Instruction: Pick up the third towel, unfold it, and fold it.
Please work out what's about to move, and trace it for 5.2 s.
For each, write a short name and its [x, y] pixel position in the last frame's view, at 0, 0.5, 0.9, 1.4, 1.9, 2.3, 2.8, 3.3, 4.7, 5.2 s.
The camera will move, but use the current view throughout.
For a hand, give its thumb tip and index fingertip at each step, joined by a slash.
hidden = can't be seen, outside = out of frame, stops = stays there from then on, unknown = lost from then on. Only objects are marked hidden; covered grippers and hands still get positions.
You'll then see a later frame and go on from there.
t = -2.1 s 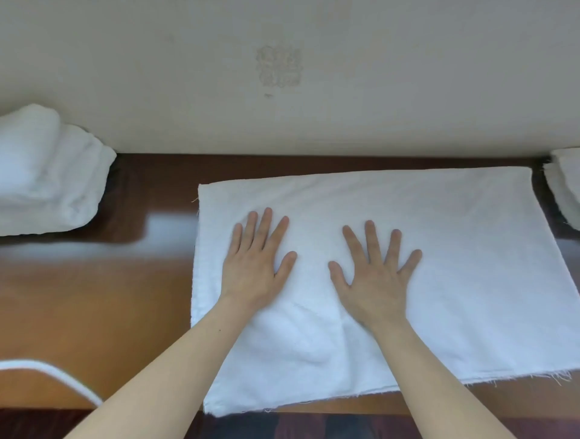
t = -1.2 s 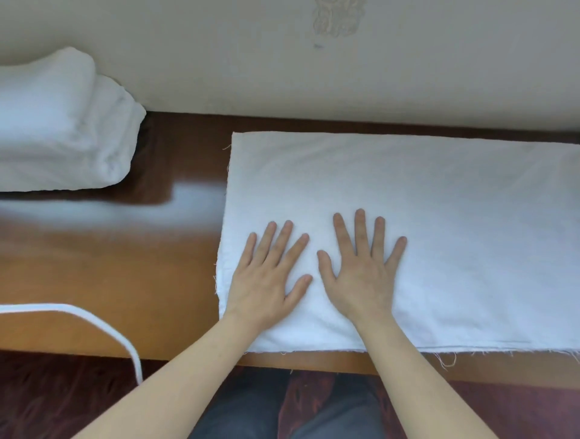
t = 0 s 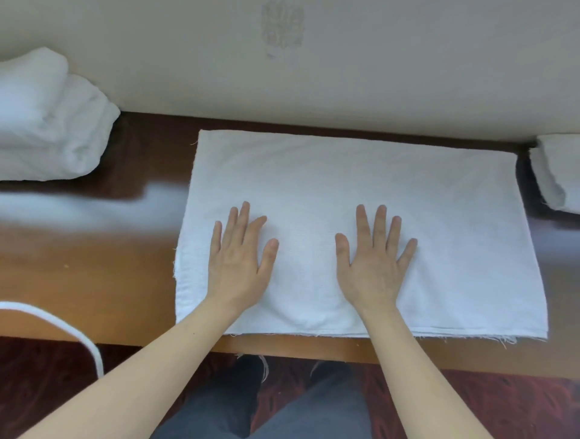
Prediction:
large white towel with frayed edges: [361, 234] [361, 234] [361, 234] [361, 234] [368, 230] [369, 231] [352, 134] [310, 230] [271, 229] [285, 219]
left hand: [271, 238]/[263, 215] [359, 231]/[349, 201] [380, 231]/[369, 200] [381, 204]/[373, 175] [306, 139]/[281, 141] [294, 131]/[259, 159] outside/[173, 15] [166, 221]/[130, 241] [226, 150]/[213, 159] [220, 136]/[195, 151]
right hand: [345, 236]/[366, 208] [436, 239]/[457, 217] [482, 246]/[499, 227] [472, 224]/[485, 209] [442, 145]/[442, 150] [452, 136]/[463, 166] outside/[561, 70] [454, 224]/[461, 257] [403, 162]/[427, 151] [430, 141]/[439, 152]

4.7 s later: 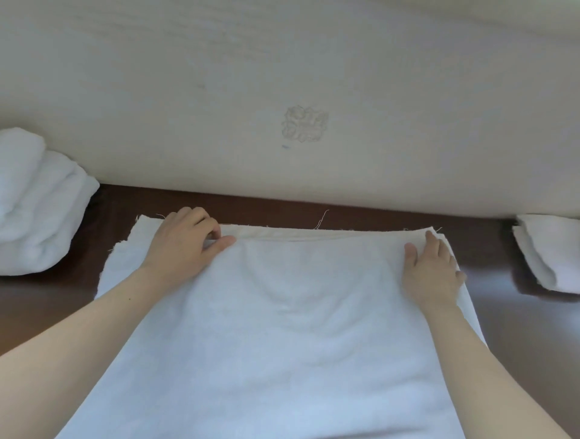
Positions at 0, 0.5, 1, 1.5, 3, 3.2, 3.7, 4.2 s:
large white towel with frayed edges: [285, 330] [296, 325] [311, 309] [303, 297] [294, 313] stops
left hand: [230, 235]/[212, 241] [226, 222]/[195, 239] [230, 205]/[199, 222] [231, 205]/[191, 196] [198, 255]/[197, 225] [198, 252]/[196, 222] [312, 318]/[312, 279] [328, 349]/[323, 308]
right hand: [411, 245]/[430, 233] [433, 223]/[439, 232] [450, 219]/[452, 230] [455, 220]/[455, 231] [329, 272]/[348, 244] [329, 280]/[348, 251] [332, 334]/[355, 299] [341, 326]/[354, 305]

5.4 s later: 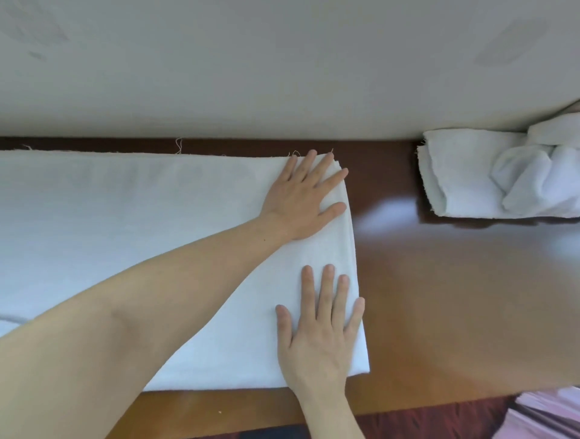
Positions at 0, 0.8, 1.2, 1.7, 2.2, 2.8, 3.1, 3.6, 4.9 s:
large white towel with frayed edges: [163, 262] [178, 266] [158, 274] [38, 282] outside outside outside outside outside
left hand: [341, 203]/[342, 169] [362, 186]/[334, 189] [337, 160]/[289, 177] [56, 89]/[79, 147] outside outside outside outside outside
right hand: [286, 305]/[312, 272] [348, 285]/[366, 280] [320, 270]/[325, 304] outside/[35, 336] outside outside outside outside outside/[47, 281]

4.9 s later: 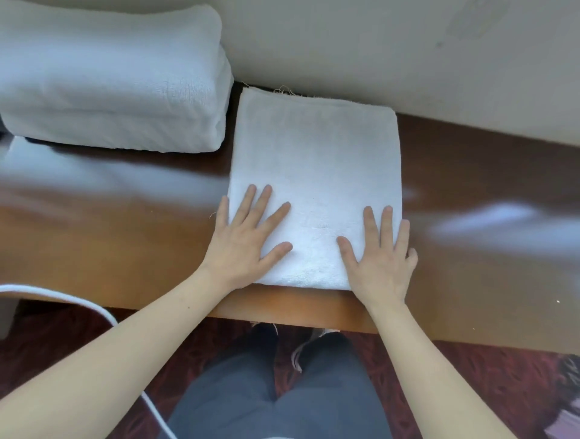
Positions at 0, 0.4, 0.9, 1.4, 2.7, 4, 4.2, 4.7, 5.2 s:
large white towel with frayed edges: [315, 190] [315, 190] [321, 204] [331, 197] [339, 145] [335, 138] [335, 138] [332, 144] [363, 138]
left hand: [287, 242]/[284, 203] [297, 293]/[282, 246] [302, 298]/[292, 249] [304, 251]/[309, 232] [313, 121]/[275, 128] [321, 109]/[310, 84] [298, 109]/[286, 81] [293, 102]/[257, 84] [324, 82]/[273, 30]
right hand: [343, 238]/[370, 211] [347, 253]/[371, 225] [385, 237]/[395, 221] [353, 264]/[375, 217] [395, 133]/[388, 103] [364, 117]/[366, 98] [386, 119]/[388, 97] [382, 121]/[384, 104] [431, 103]/[421, 81]

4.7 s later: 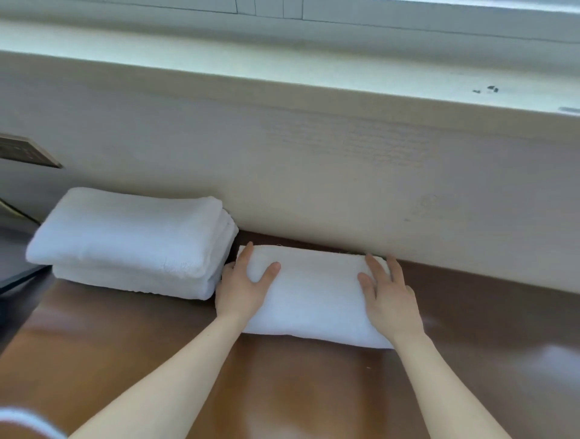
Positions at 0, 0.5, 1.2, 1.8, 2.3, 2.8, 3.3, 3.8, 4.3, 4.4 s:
large white towel with frayed edges: [315, 296] [326, 316] [69, 195] [130, 221] [126, 216] [111, 213] [120, 221] stops
left hand: [277, 262]/[251, 241] [280, 276]/[245, 231] [7, 153]/outside [81, 178]/[70, 186] [75, 181]/[62, 189] [77, 172]/[62, 163] [91, 203]/[120, 181] [93, 200]/[109, 177] [101, 213]/[124, 184] [91, 208]/[113, 181]
right hand: [365, 276]/[369, 256] [393, 283]/[385, 258] [136, 156]/[154, 134] [175, 183]/[224, 187] [165, 183]/[212, 192] [138, 176]/[167, 171] [109, 206]/[150, 182] [128, 208]/[158, 186] [109, 210]/[152, 184] [111, 210]/[154, 185]

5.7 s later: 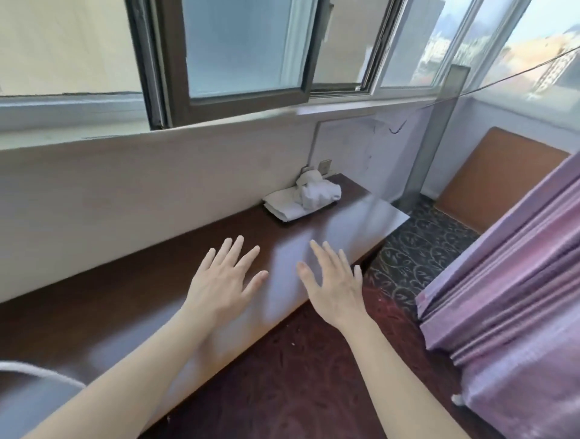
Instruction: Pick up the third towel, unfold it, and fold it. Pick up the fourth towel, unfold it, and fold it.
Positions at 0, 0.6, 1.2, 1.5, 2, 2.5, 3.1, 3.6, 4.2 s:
small crumpled white towel: [317, 190] [317, 190] [317, 190] [317, 190] [320, 193] [306, 193] [227, 272] [168, 292] [147, 301]
left hand: [264, 270]/[258, 241] [314, 200]/[304, 190] [326, 181]/[314, 178] [327, 182]/[317, 175] [320, 187]/[311, 183] [305, 180]/[297, 180] [212, 251]/[203, 244] [112, 293]/[102, 295] [110, 304]/[92, 294]
right hand: [302, 264]/[314, 240] [337, 211]/[342, 203] [331, 182]/[331, 178] [333, 170]/[325, 173] [310, 178]/[311, 183] [295, 168]/[299, 177] [207, 215]/[216, 232] [191, 211]/[206, 229] [181, 249]/[194, 251]

